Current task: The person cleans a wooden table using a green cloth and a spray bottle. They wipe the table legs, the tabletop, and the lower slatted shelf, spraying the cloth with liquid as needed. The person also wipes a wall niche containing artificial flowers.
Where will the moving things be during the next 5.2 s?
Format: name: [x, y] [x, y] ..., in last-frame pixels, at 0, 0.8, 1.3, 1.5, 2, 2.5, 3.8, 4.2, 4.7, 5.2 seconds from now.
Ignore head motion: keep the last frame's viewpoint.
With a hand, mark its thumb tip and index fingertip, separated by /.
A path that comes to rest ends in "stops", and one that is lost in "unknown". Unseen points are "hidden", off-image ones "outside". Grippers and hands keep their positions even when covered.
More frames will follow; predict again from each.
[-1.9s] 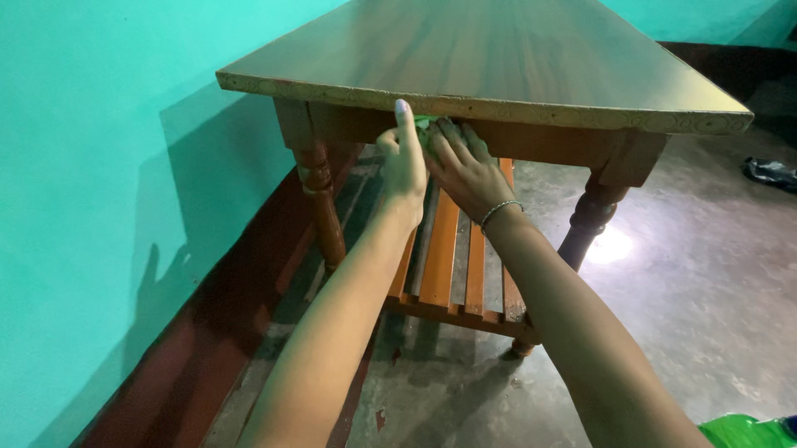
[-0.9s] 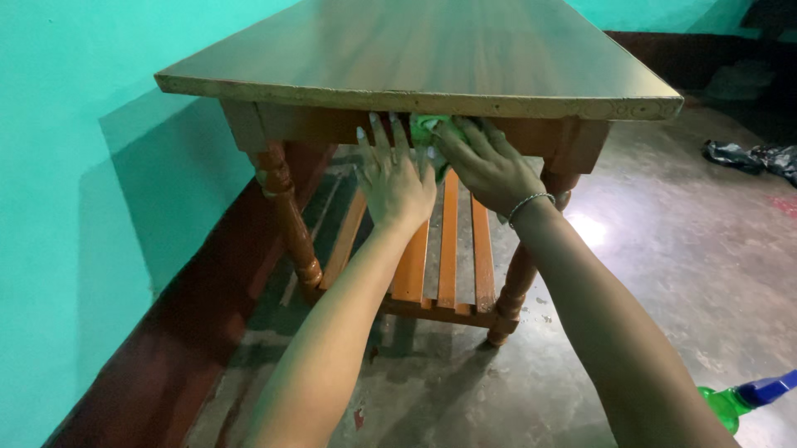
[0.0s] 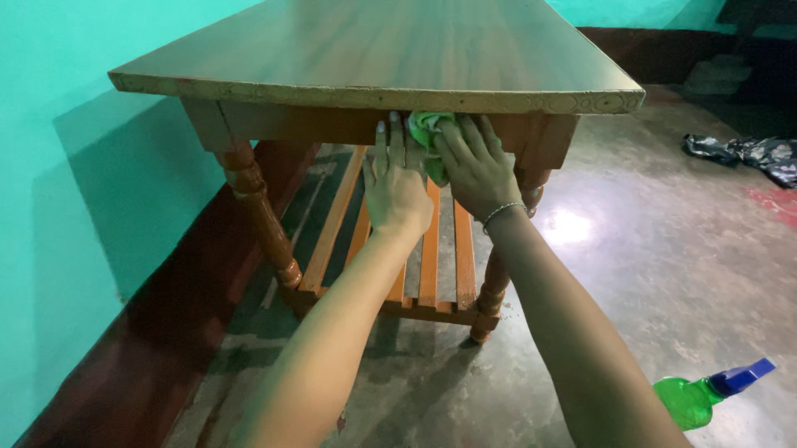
green cloth: [433, 139] [481, 138] [516, 145] [530, 150] [545, 139] [534, 130] [521, 177] [526, 194] [581, 176] [537, 182]
left hand: [418, 182]/[409, 125] [420, 180]/[407, 115] [421, 184]/[412, 117] [428, 177]/[449, 118] [506, 126]/[482, 69] [514, 120]/[477, 68] [556, 120]/[500, 54] [551, 150]/[526, 92] [536, 205]/[513, 170] [515, 213]/[513, 194]
right hand: [451, 159]/[442, 134] [500, 160]/[488, 136] [517, 175]/[522, 140] [540, 183]/[540, 147] [531, 162]/[564, 128] [503, 170]/[531, 134] [486, 238]/[514, 182] [517, 237]/[518, 199] [563, 203]/[598, 176] [511, 192]/[557, 175]

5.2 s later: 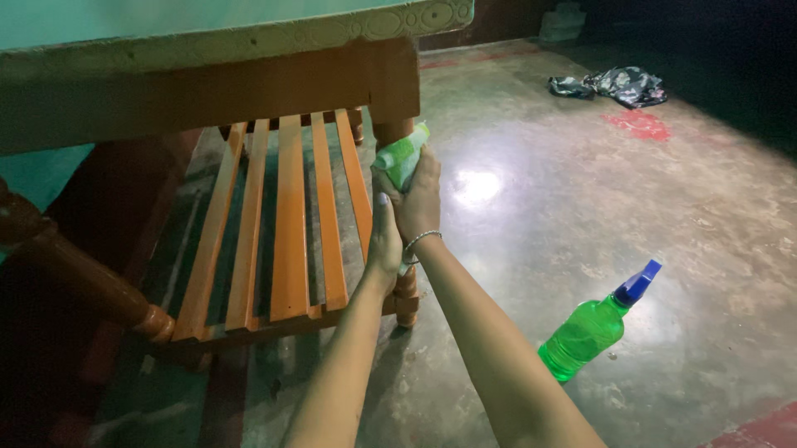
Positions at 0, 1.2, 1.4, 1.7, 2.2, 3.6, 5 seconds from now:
green cloth: [402, 154] [423, 149] [421, 175] [418, 197] [421, 222] [422, 274] [431, 305]
left hand: [382, 196]/[380, 173] [390, 163]/[380, 140] [397, 185]/[385, 168] [400, 207]/[401, 193] [401, 232]/[394, 211] [410, 288]/[388, 256] [423, 322]/[423, 297]
right hand: [377, 172]/[421, 141] [437, 140]/[421, 154] [432, 164]/[418, 175] [426, 191]/[413, 200] [427, 215]/[421, 222] [424, 274]/[423, 273] [442, 312]/[439, 298]

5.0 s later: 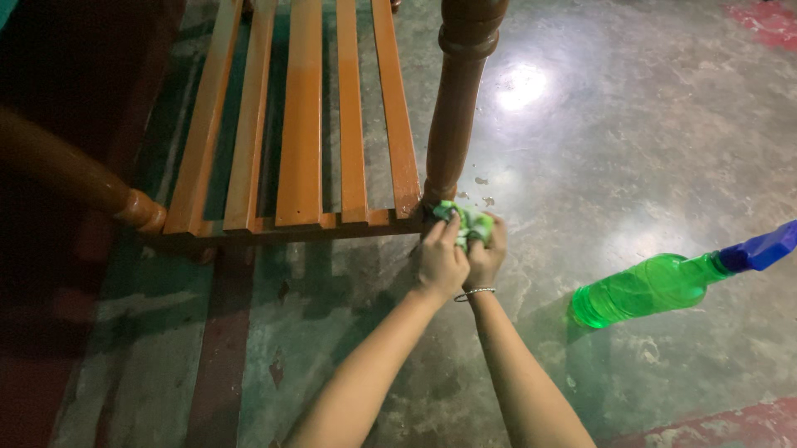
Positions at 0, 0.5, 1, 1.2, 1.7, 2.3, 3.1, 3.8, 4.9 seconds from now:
green cloth: [466, 225] [466, 224] [440, 231] [435, 231] [394, 236] [367, 198] [374, 165] [378, 166] [407, 189]
left hand: [455, 243]/[459, 215] [468, 246]/[462, 218] [429, 244]/[434, 224] [421, 248]/[427, 227] [388, 250]/[389, 230] [330, 188]/[331, 195] [343, 204]/[323, 176] stops
right hand: [475, 234]/[475, 218] [456, 253]/[444, 239] [410, 260]/[417, 248] [403, 259]/[405, 247] [364, 270]/[384, 244] [374, 230]/[362, 183] [373, 185]/[366, 150] [374, 186]/[378, 160] [414, 207]/[414, 170]

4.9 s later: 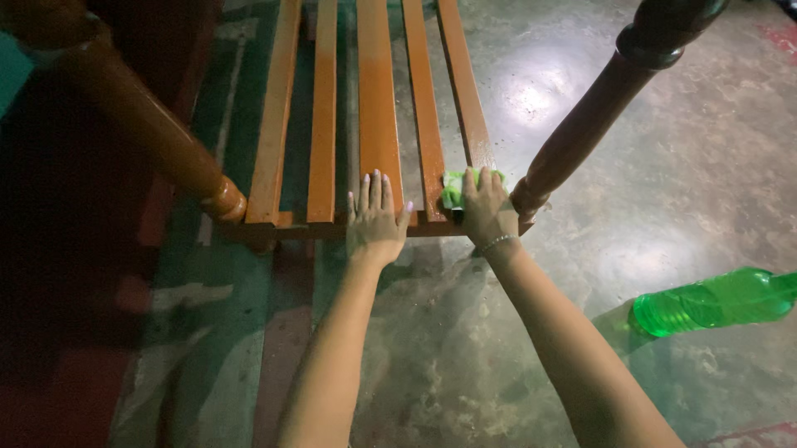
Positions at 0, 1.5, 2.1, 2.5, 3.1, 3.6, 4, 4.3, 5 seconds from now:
green cloth: [466, 188] [466, 192] [385, 170] [390, 157] [374, 153] [372, 188] [331, 173] [329, 166] [317, 160]
left hand: [409, 204]/[383, 173] [406, 203]/[386, 179] [405, 197]/[390, 159] [410, 179]/[400, 148] [379, 175]/[370, 150] [364, 203]/[366, 190] [338, 189]/[328, 162] [331, 182]/[326, 154] [319, 174]/[305, 149]
right hand: [472, 206]/[474, 170] [462, 208]/[472, 193] [424, 178]/[439, 153] [421, 191]/[435, 162] [418, 195]/[434, 166] [420, 195]/[438, 167] [409, 196]/[437, 164] [376, 192]/[408, 156] [351, 202]/[357, 166]

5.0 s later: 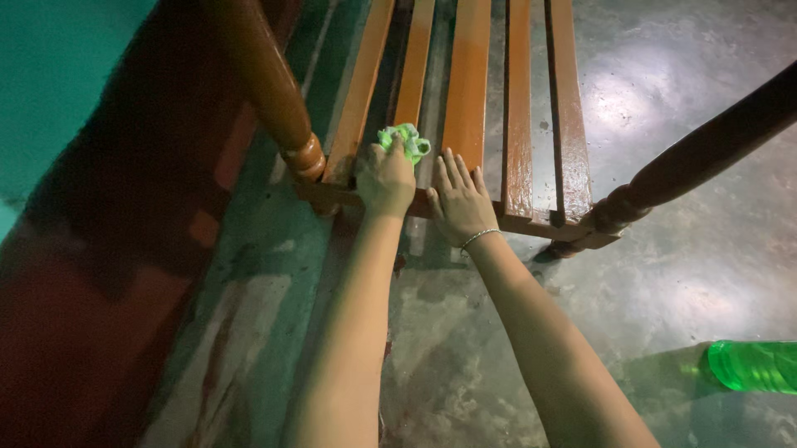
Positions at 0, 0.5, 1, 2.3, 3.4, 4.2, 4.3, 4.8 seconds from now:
green cloth: [403, 143] [394, 172] [349, 182] [414, 183] [469, 200] [336, 192] [357, 196] [438, 207]
left hand: [403, 158]/[393, 131] [394, 173]/[387, 163] [374, 185]/[364, 174] [436, 181]/[433, 167] [481, 218]/[498, 195] [343, 197]/[299, 179] [366, 197]/[323, 187] [442, 218]/[409, 200]
right hand: [430, 191]/[442, 156] [434, 191]/[446, 156] [432, 190]/[446, 155] [455, 239]/[459, 181] [491, 243]/[519, 185] [452, 250]/[487, 184] [456, 251]/[490, 186] [485, 261]/[514, 203]

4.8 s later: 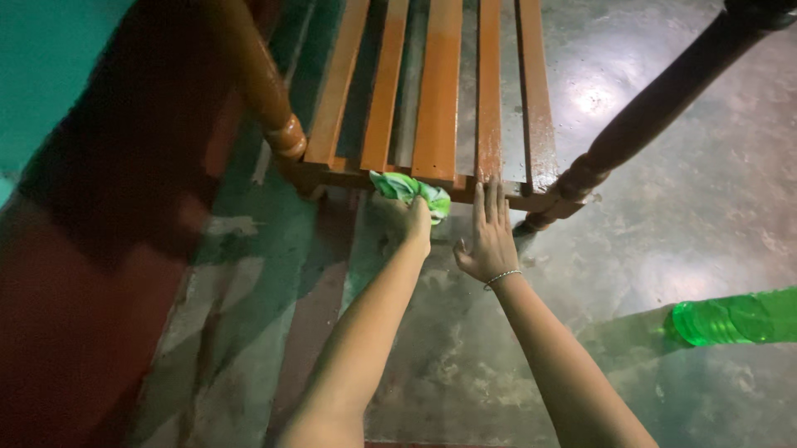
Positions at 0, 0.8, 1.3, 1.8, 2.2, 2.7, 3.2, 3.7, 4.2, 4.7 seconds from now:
green cloth: [412, 193] [481, 210] [475, 188] [334, 130] outside outside outside [300, 5] outside [284, 35]
left hand: [416, 203]/[383, 186] [492, 213]/[451, 207] [479, 185]/[450, 172] [339, 137]/[276, 116] outside outside outside [326, 35]/[274, 10] outside [197, 10]/outside
right hand: [459, 243]/[485, 183] [503, 256]/[535, 201] [510, 243]/[528, 180] [423, 200]/[427, 112] [269, 84]/outside outside outside [314, 12]/[312, 2] outside [267, 91]/[296, 3]

